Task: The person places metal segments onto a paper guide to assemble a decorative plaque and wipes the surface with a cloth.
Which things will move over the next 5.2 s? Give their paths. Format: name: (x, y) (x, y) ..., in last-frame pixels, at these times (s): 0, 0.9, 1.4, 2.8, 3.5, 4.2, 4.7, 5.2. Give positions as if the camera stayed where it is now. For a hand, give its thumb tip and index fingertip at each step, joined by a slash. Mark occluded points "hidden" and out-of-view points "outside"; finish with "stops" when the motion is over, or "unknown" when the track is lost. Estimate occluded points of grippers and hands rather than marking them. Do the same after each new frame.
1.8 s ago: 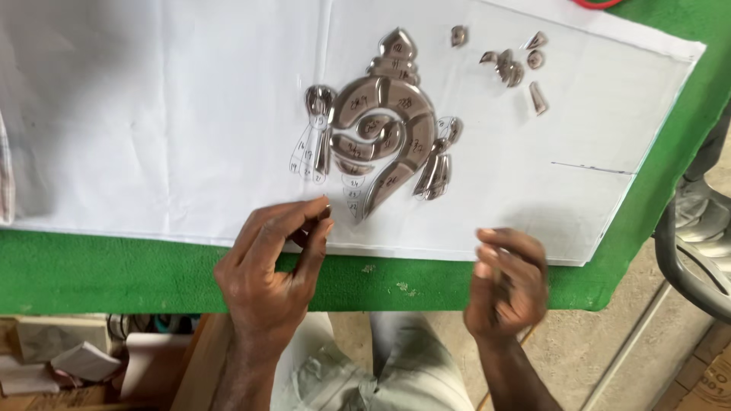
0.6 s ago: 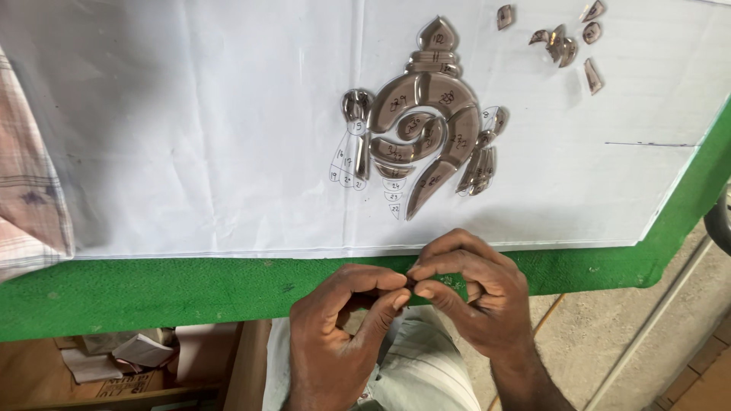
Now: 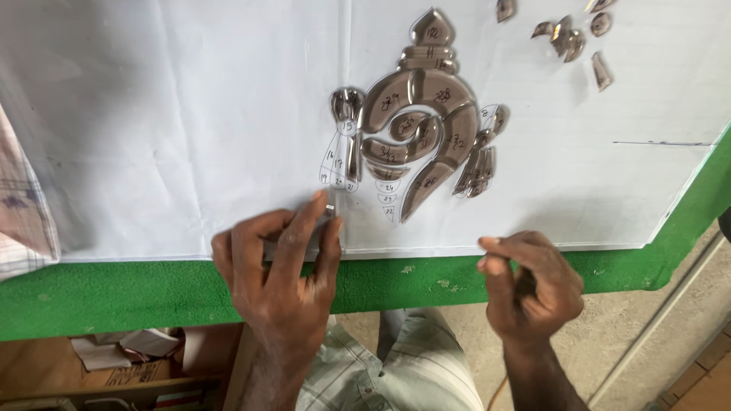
small squarish metal segment: (330, 209) (338, 180) (342, 177) stops
small diamond-shaped metal segment: (506, 9) (506, 9) (506, 9) (506, 9) (473, 140) (444, 257) (312, 178) (328, 169)
left hand: (338, 226)/(315, 202) (355, 195)/(323, 188) (359, 194)/(328, 186) (274, 267)/(267, 265) (377, 280)/(390, 269) (441, 275)/(428, 257) (324, 196)/(302, 186) (334, 196)/(316, 178)
right hand: (494, 251)/(491, 244) (492, 241)/(497, 233) (494, 241)/(500, 232) (583, 69)/(610, 51) (553, 37)/(564, 30) (462, 263)/(482, 237) (553, 222)/(557, 214) (545, 223)/(546, 216)

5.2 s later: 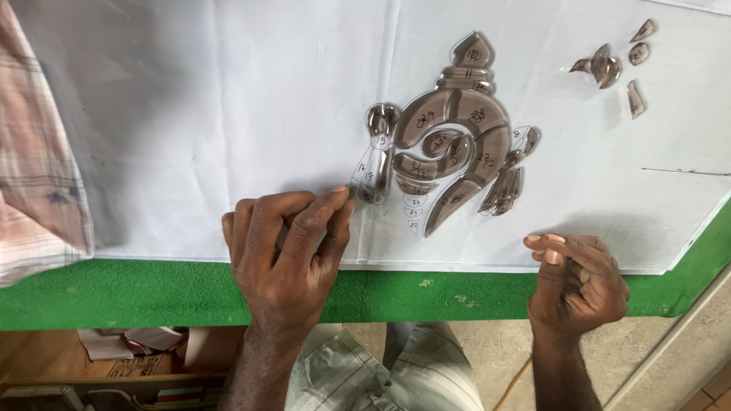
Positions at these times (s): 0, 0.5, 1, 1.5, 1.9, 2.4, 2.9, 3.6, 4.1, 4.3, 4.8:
small curved metal segment: (580, 65) (580, 65) (580, 65) (577, 60) (448, 278) (450, 288) (376, 238) (373, 226) (406, 228) (407, 222) (409, 218)
left hand: (352, 213)/(336, 197) (360, 209)/(337, 195) (306, 210)/(293, 202) (259, 218)/(253, 209) (455, 322)/(431, 281) (437, 298)/(436, 273) (381, 252)/(369, 235) (376, 242)/(365, 228) (402, 242)/(387, 233) (400, 237)/(391, 226) (395, 241)/(407, 216)
right hand: (556, 244)/(557, 237) (554, 245)/(555, 238) (614, 234)/(631, 223) (567, 67)/(594, 57) (460, 286)/(466, 277) (457, 293)/(466, 274) (460, 292)/(467, 263) (597, 252)/(597, 244) (588, 248)/(585, 241) stops

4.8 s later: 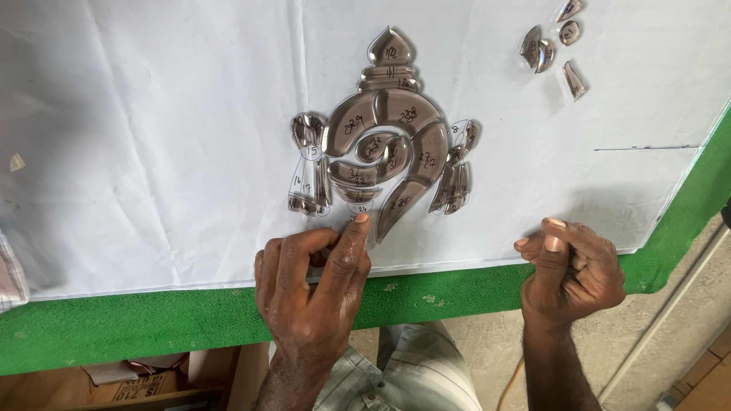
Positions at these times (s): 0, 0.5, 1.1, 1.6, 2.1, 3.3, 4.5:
long tapered metal segment: (574, 80) (574, 80) (574, 80) (485, 201) (417, 292) (249, 188) (298, 177)
left hand: (358, 245)/(362, 219) (368, 241)/(347, 219) (333, 312)/(329, 298) (394, 328)/(385, 305) (414, 314)/(411, 286) (214, 217)/(202, 207) (281, 195)/(299, 172)
right hand: (559, 233)/(556, 225) (558, 234)/(557, 227) (563, 81)/(598, 57) (502, 226)/(501, 225) (433, 296)/(429, 272) (546, 226)/(556, 215) (543, 227)/(547, 220)

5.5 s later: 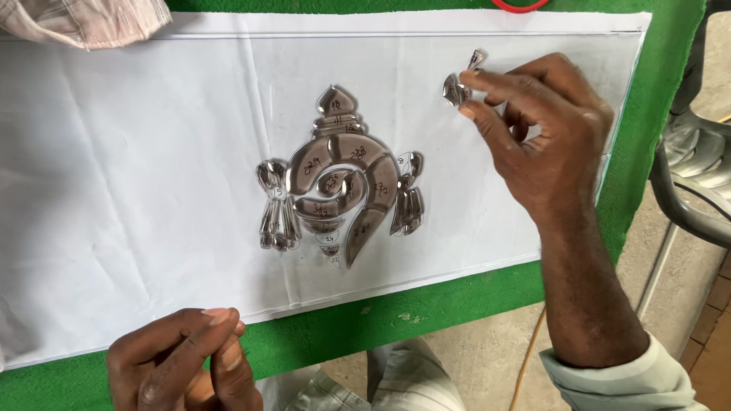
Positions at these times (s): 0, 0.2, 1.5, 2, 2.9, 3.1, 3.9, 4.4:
crescent-shaped metal segment: (464, 94) (467, 103) (443, 291) (421, 299) (363, 308) (368, 308) (342, 262) (326, 233)
left hand: (230, 328)/(222, 312) (221, 332)/(213, 318) (435, 370)/(427, 301) (418, 312)/(406, 295) (359, 321)/(347, 308) (362, 324)/(352, 306) (313, 271)/(323, 244) (333, 289)/(334, 261)
right hand: (463, 102)/(473, 77) (470, 111)/(475, 88) (463, 294)/(460, 275) (441, 303)/(433, 286) (384, 312)/(382, 294) (393, 316)/(384, 292) (442, 282)/(442, 264) (449, 268)/(445, 258)

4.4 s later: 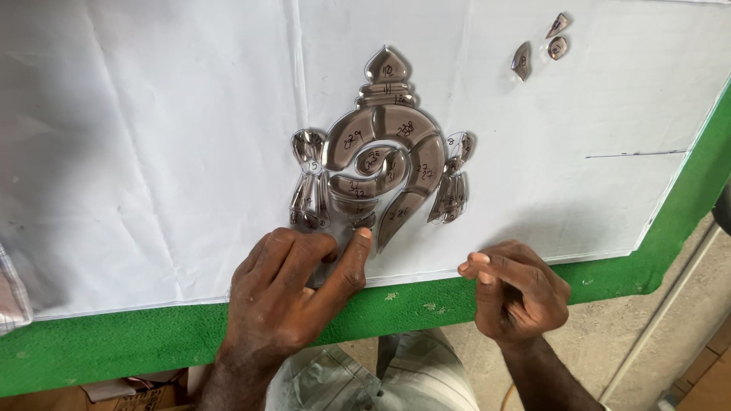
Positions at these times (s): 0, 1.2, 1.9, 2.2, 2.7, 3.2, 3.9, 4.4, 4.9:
leaf-shaped metal segment: (522, 62) (522, 62) (526, 117) (511, 213) (506, 265) (419, 316) (398, 314) (401, 300) (364, 271)
left hand: (361, 271)/(364, 243) (356, 261)/(355, 236) (302, 327)/(296, 309) (318, 315)/(323, 306) (384, 313)/(396, 294) (410, 321)/(399, 306) (388, 324)/(384, 310) (390, 321)/(393, 294) (364, 291)/(356, 266)
right hand: (486, 261)/(483, 251) (409, 244)/(393, 228) (514, 136)/(524, 122) (488, 270)/(505, 226) (505, 264)/(514, 260) (432, 311)/(445, 294) (406, 316)/(417, 299) (419, 300)/(441, 256) (428, 288)/(427, 273)

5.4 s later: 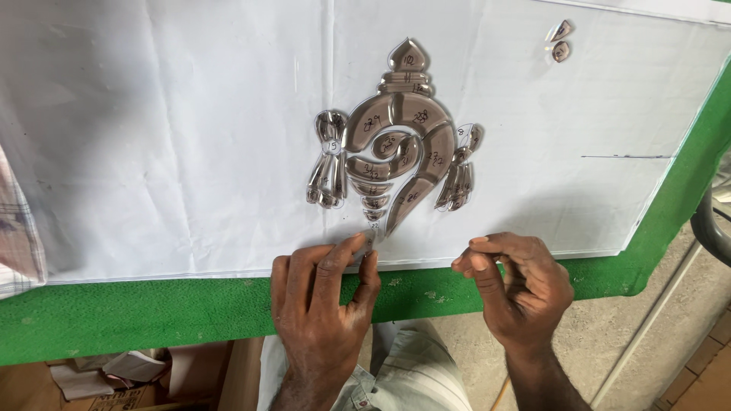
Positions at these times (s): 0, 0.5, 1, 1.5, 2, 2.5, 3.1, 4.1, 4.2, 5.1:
leaf-shaped metal segment: (370, 239) (431, 276) (496, 131) (473, 100) (464, 116) (463, 134) (464, 134) (448, 142) stops
left hand: (372, 260)/(356, 238) (411, 296)/(418, 270) (350, 273)/(354, 250) (271, 279)/(265, 262) (254, 275)/(247, 256) (246, 275)/(237, 252) (459, 206)/(453, 154) (455, 199)/(437, 151) (455, 198)/(439, 150) (448, 194)/(435, 151)
right hand: (478, 254)/(484, 244) (442, 296)/(450, 270) (538, 107)/(529, 114) (480, 95)/(495, 75) (474, 113)/(485, 102) (471, 137)/(476, 125) (504, 149)/(500, 138) (477, 156)/(475, 145) stops

